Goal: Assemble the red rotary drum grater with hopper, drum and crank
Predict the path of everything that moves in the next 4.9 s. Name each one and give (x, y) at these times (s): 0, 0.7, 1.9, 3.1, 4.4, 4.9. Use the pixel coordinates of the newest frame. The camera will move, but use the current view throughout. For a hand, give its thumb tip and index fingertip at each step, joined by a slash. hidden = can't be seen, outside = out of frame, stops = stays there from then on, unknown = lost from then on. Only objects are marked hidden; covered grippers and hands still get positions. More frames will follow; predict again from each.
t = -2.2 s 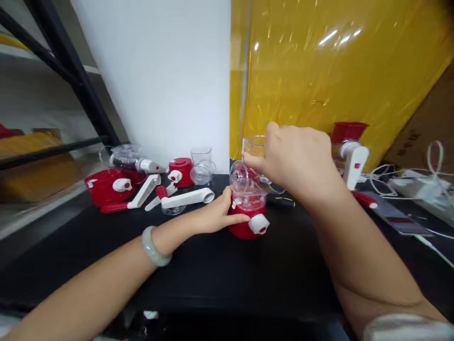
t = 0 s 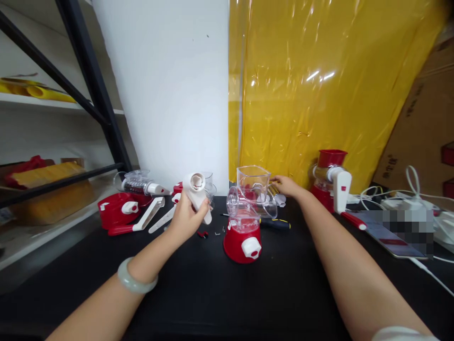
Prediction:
red grater base: (241, 243) (241, 243) (241, 243) (241, 243) (240, 257) (241, 260)
clear hopper housing: (248, 198) (248, 198) (248, 198) (251, 198) (244, 205) (240, 207)
white crank with red grip: (198, 196) (204, 200) (204, 206) (206, 216) (206, 201) (206, 203)
steel grating drum: (275, 195) (285, 202) (285, 194) (228, 213) (216, 220) (217, 222)
left hand: (210, 199)/(202, 194) (211, 208)/(207, 200) (220, 214)/(212, 207) (222, 222)/(222, 206) (212, 209)/(214, 198) (215, 212)/(216, 200)
right hand: (268, 182)/(269, 179) (280, 190)/(282, 187) (309, 178)/(308, 190) (272, 200)/(271, 207) (252, 229)/(249, 219) (244, 234)/(242, 221)

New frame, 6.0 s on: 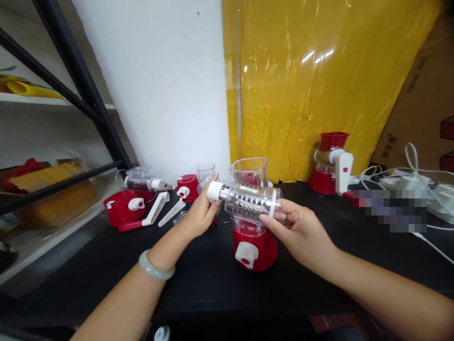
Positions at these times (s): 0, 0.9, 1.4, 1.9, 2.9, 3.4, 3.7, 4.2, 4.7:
clear hopper housing: (250, 193) (250, 193) (249, 194) (249, 194) (258, 197) (267, 196) (267, 197) (268, 199) (263, 197)
white crank with red grip: (213, 193) (212, 193) (211, 193) (211, 194) (224, 195) (230, 194) (233, 197) (218, 225) (229, 170)
steel grating drum: (250, 202) (250, 202) (250, 203) (249, 204) (259, 205) (266, 203) (266, 205) (266, 208) (264, 204)
left hand: (220, 201)/(214, 175) (217, 201)/(217, 177) (216, 202)/(217, 179) (217, 202)/(217, 178) (221, 194)/(226, 176) (231, 192)/(234, 174) (232, 199)/(235, 176) (189, 251)/(188, 254) (217, 140)/(218, 139)
right hand: (258, 218)/(252, 208) (261, 216)/(259, 216) (260, 216)/(261, 219) (258, 220)/(257, 221) (267, 215)/(269, 224) (274, 217)/(267, 207) (275, 221)/(269, 213) (297, 226)/(307, 214) (297, 232)/(295, 234)

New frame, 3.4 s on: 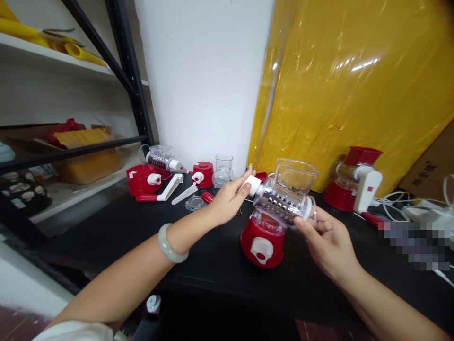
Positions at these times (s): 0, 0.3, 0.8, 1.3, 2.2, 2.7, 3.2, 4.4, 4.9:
clear hopper housing: (285, 197) (285, 198) (285, 200) (281, 197) (278, 197) (274, 195) (274, 196) (273, 205) (273, 205)
white crank with red grip: (250, 187) (254, 190) (232, 214) (254, 164) (265, 184) (234, 197) (249, 195) hidden hidden
steel grating drum: (282, 204) (281, 206) (287, 208) (283, 204) (301, 218) (276, 202) (314, 225) (272, 212) (272, 212)
red food pusher: (262, 177) (262, 177) (262, 177) (262, 177) hidden hidden hidden (267, 183) (275, 169)
left hand: (254, 185)/(257, 168) (254, 192)/(258, 170) (203, 231)/(202, 234) (248, 131)/(248, 130) (243, 160)/(243, 165) (221, 210)/(217, 208) (229, 184)/(221, 189) unknown
right hand: (294, 218)/(286, 207) (294, 222)/(287, 213) (315, 231)/(328, 223) (314, 238)/(312, 239) (309, 232)/(307, 234) (307, 233)/(305, 236) (306, 231)/(304, 235) (263, 183)/(264, 179) (275, 172)/(277, 160)

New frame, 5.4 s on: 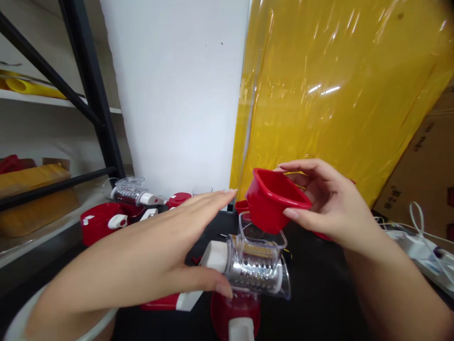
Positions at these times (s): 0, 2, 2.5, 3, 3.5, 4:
red grater base: (236, 317) (239, 314) (251, 340) (300, 233) (301, 228) (301, 226)
clear hopper housing: (255, 259) (255, 261) (257, 275) (313, 168) (303, 192) (304, 192)
white crank with red grip: (193, 292) (206, 284) outside (335, 242) (318, 226) (319, 225)
steel grating drum: (254, 270) (255, 268) (260, 272) (311, 177) (301, 195) (303, 195)
red food pusher: (273, 200) (260, 232) (261, 233) (326, 148) (306, 179) (308, 180)
left hand: (229, 287)/(247, 197) (221, 227)/(245, 258) (225, 281)/(256, 296) (334, 189)/(293, 176) (320, 203)/(293, 195) (317, 202)/(291, 196)
right hand: (281, 215)/(283, 171) outside/(301, 277) unknown

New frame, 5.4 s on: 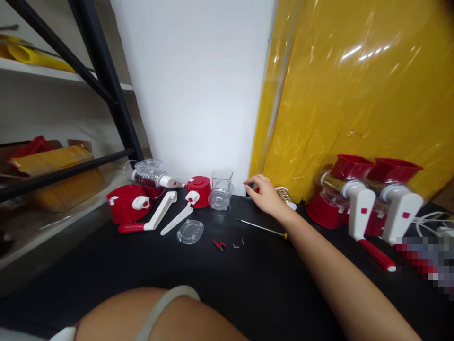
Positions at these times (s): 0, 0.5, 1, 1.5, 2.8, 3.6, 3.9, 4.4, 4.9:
second clear hopper housing: (221, 190) (221, 190) (221, 190) (221, 190) (221, 191) (186, 133) (188, 140) (192, 142) (211, 153)
clear plastic ring cover: (190, 231) (190, 231) (190, 231) (190, 231) (190, 231) (190, 231) (188, 236) (198, 229) (242, 198)
right hand: (245, 188)/(243, 186) (242, 193)/(239, 190) (244, 187)/(245, 185) (249, 189)/(244, 188) (252, 184)/(251, 185) (210, 230)/(206, 225) (197, 233)/(198, 228) (207, 224)/(210, 224) (264, 195)/(257, 194)

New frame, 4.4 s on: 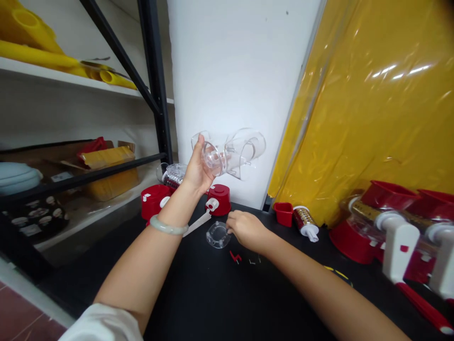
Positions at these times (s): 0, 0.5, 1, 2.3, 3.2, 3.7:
second clear hopper housing: (228, 153) (241, 163) (265, 186) (264, 185) (266, 189) (270, 192)
clear plastic ring cover: (219, 235) (289, 208) (310, 184) (330, 187) (341, 193) (350, 196)
left hand: (201, 134)/(218, 150) (215, 148)/(231, 155) (239, 172)/(256, 175) (238, 171)/(253, 174) (243, 175)/(258, 178) (251, 182)/(261, 184)
right hand: (227, 231)/(229, 232) (295, 212)/(287, 210) (305, 202)/(299, 196) (324, 190)/(328, 173) (329, 199)/(331, 177) (350, 194)/(342, 180)

